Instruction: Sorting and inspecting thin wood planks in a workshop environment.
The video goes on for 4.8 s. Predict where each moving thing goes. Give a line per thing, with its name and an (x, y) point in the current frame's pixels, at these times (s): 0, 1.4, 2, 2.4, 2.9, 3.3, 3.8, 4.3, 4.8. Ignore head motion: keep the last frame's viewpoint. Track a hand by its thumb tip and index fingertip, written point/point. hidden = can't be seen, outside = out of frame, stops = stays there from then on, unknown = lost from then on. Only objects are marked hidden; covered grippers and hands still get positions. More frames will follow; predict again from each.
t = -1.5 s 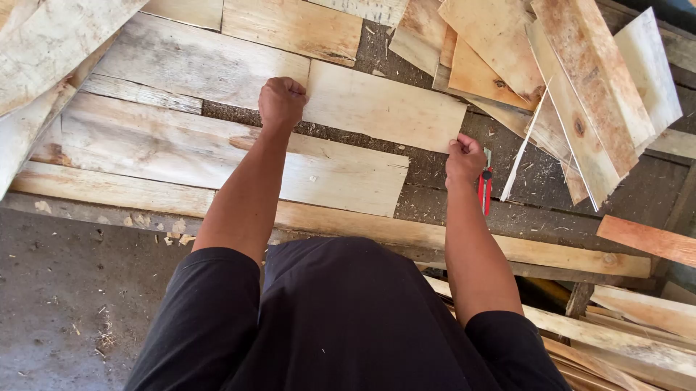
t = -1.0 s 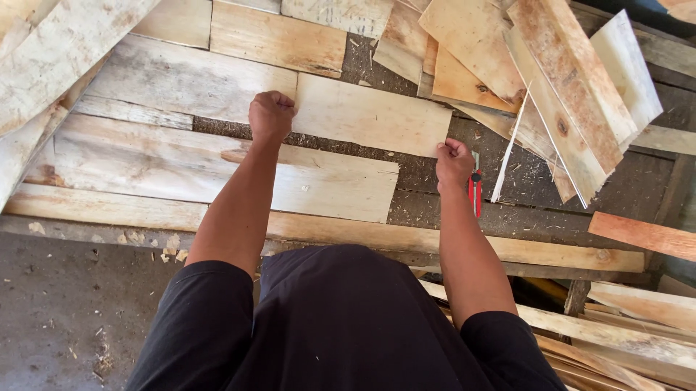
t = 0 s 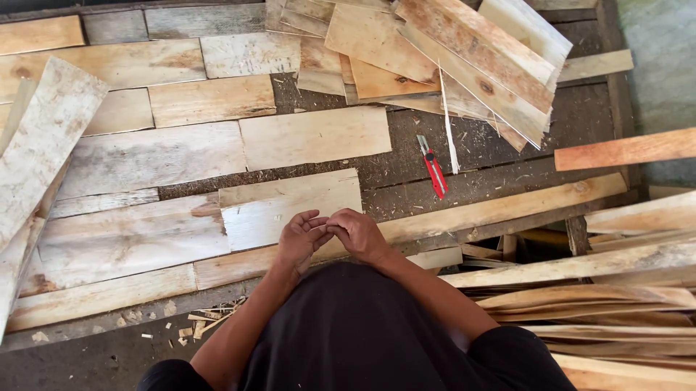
wide plank with a knot hole: (481, 87) (472, 66) (528, 49) (367, 100) (265, 180) (248, 182) (102, 233) outside outside
short pale rectangular veneer sheet: (468, 103) (468, 103) (468, 103) (468, 103) (468, 103) (480, 86) (500, 93) (526, 127) (545, 120)
left hand: (323, 227)/(318, 213) (312, 237)/(306, 234) (329, 225)/(321, 220) (382, 184)/(375, 171) (291, 210)/(284, 200) (274, 213)/(266, 208) (144, 232)/(135, 231) (46, 253)/(43, 254) (49, 262)/(51, 254)
right hand: (329, 228)/(329, 223) (495, 91)/(496, 90) (612, 77)/(605, 75) (447, 141)/(437, 135) (460, 109)/(457, 81) (463, 108)/(455, 78) (515, 118)/(511, 105) (543, 152)/(540, 140) (557, 145)/(556, 153)

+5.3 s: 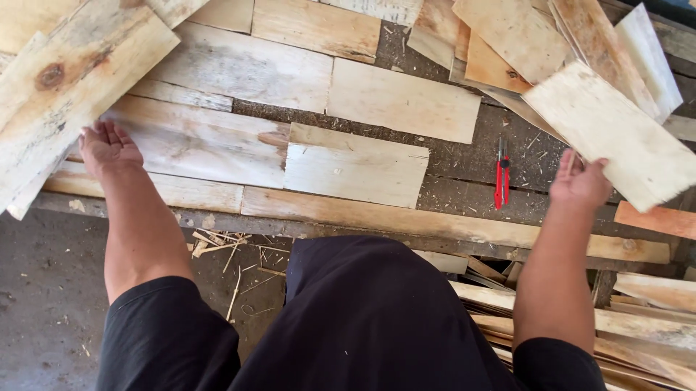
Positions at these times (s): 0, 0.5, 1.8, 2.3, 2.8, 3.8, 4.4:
wide plank with a knot hole: (52, 92) (67, 78) (239, 81) (385, 105) (424, 128) (447, 125) (434, 127)
red utility knife: (502, 176) (502, 176) outside outside outside (641, 151) (614, 124)
short pale rectangular veneer sheet: (611, 135) (593, 42) stops
long orange wood strip: (658, 219) (658, 219) (658, 219) outside outside (643, 173) (643, 173)
left hand: (81, 128)/(82, 126) (59, 127)/(71, 118) (230, 146)/(237, 147) (370, 151)/(369, 154) (411, 168)/(410, 169) (439, 163)/(437, 164) (424, 167)/(423, 166)
right hand: (606, 159)/(593, 158) (540, 117)/(556, 115) outside outside outside (597, 148)/(618, 139) (577, 130)/(600, 123)

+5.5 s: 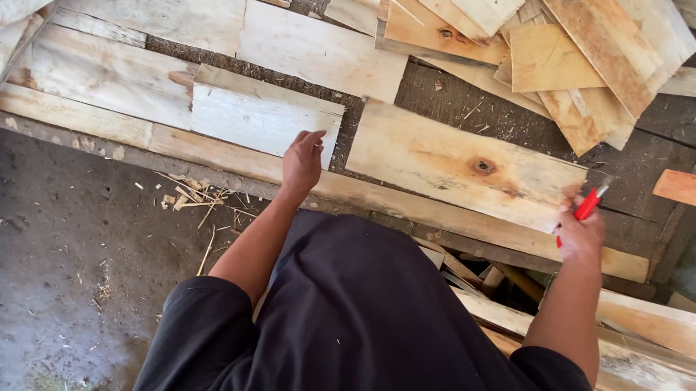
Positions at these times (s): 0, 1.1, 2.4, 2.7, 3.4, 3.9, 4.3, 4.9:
wide plank with a knot hole: (462, 167) (442, 175) (498, 172) (500, 151) (512, 161) stops
red utility knife: (586, 206) (563, 200) (608, 192) (560, 190) (413, 182) hidden hidden hidden
left hand: (318, 146)/(322, 133) (342, 119)/(338, 114) (384, 143)/(381, 143) (389, 126)/(389, 125) (432, 133)/(439, 132) (423, 141)/(434, 142) (421, 143)/(430, 144) (420, 146)/(429, 146)
right hand: (560, 203)/(568, 194) (540, 198)/(548, 191) (594, 183)/(599, 175) (615, 171)/(606, 176) (413, 193)/(419, 175) (404, 184)/(415, 147) (404, 184)/(414, 145) (406, 195)/(411, 154)

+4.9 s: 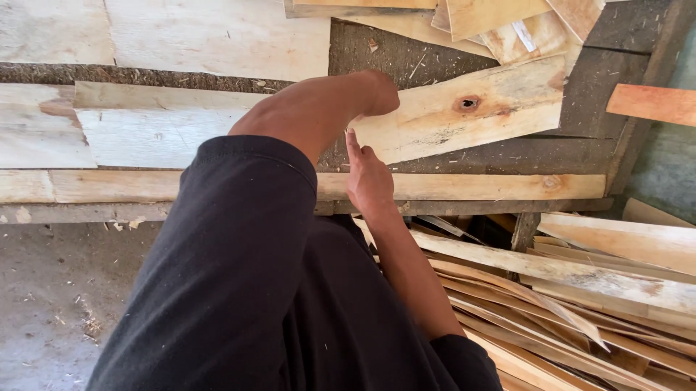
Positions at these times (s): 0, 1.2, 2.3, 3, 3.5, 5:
wide plank with a knot hole: (457, 111) (460, 103) (388, 124) (395, 130) stops
red utility knife: hidden (567, 101) (509, 128) (515, 133) stops
left hand: (361, 113)/(370, 110) (348, 132)/(344, 119) (276, 119)/(271, 114) (281, 125)/(277, 120) (279, 125)/(274, 121) (283, 130)/(279, 94)
right hand: (358, 176)/(353, 130) (550, 108)/(570, 88) (491, 138)/(500, 137) (497, 139)/(501, 140) (496, 137)/(500, 137) (499, 136)/(507, 136)

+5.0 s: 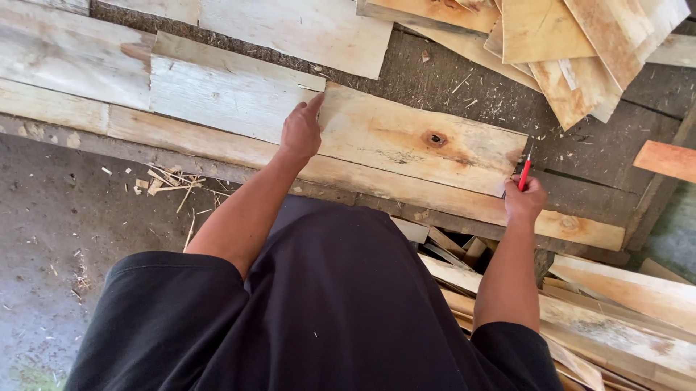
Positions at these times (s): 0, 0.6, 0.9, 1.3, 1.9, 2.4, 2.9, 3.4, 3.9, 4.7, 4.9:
wide plank with a knot hole: (419, 140) (224, 142) stops
red utility knife: (524, 174) (407, 117) (331, 88) (303, 91) (276, 87) (219, 67) (204, 71) (210, 70) (211, 70) (226, 81) (230, 83)
left hand: (316, 126)/(321, 94) (317, 119)/(316, 72) (320, 114)/(320, 82) (321, 108)/(319, 96) (326, 116)/(324, 83) (317, 114)/(325, 84) (316, 114)/(324, 84) (315, 116)/(323, 85) (313, 117)/(319, 82) (315, 119)/(323, 85) (317, 119)/(325, 86)
right hand: (507, 178)/(515, 179) (417, 128)/(426, 116) (362, 108)/(367, 86) (356, 110)/(360, 82) (355, 101)/(356, 78) (333, 85)/(321, 62) (322, 82)/(308, 64) (327, 83)/(316, 68) (337, 85)/(325, 71) (356, 88)/(342, 78) (366, 86)/(354, 73)

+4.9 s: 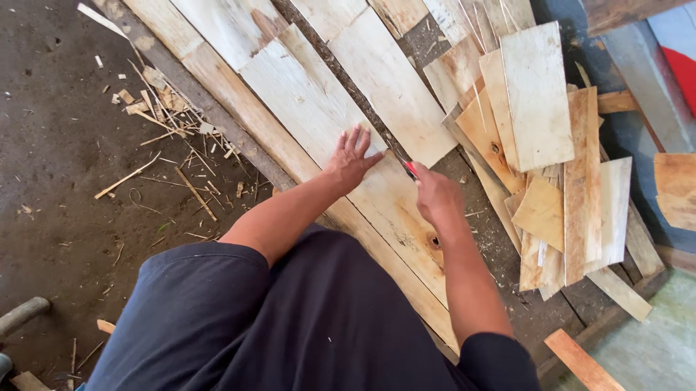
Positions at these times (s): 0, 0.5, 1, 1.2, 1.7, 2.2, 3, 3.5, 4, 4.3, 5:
red utility knife: (410, 169) (437, 241) (443, 259) (441, 257) (454, 251) (435, 258) (435, 258) (435, 258) (435, 258) (435, 258) hidden
short white plank with a tan edge: (311, 100) (311, 100) (311, 100) (311, 100) (326, 112) (315, 101) (367, 117) (367, 125) (376, 126) (374, 129) (403, 146)
left hand: (359, 168)/(383, 150) (371, 149)/(365, 108) (339, 93)/(305, 49) (337, 93)/(303, 49) (309, 54)/(293, 17) (312, 59)/(317, 31) (360, 125)/(368, 112) (376, 129)/(390, 129) (377, 128)/(392, 126) (383, 134)/(395, 134) (387, 148)/(401, 142)
right hand: (420, 182)/(417, 165) (438, 241)/(445, 232) (446, 260)/(455, 255) (444, 259)/(455, 255) (448, 256)/(470, 256) (414, 197)/(438, 178) (400, 141)/(403, 125) (406, 129)/(412, 118) (412, 121)/(424, 118) (409, 125)/(418, 127) (442, 104)/(447, 93)

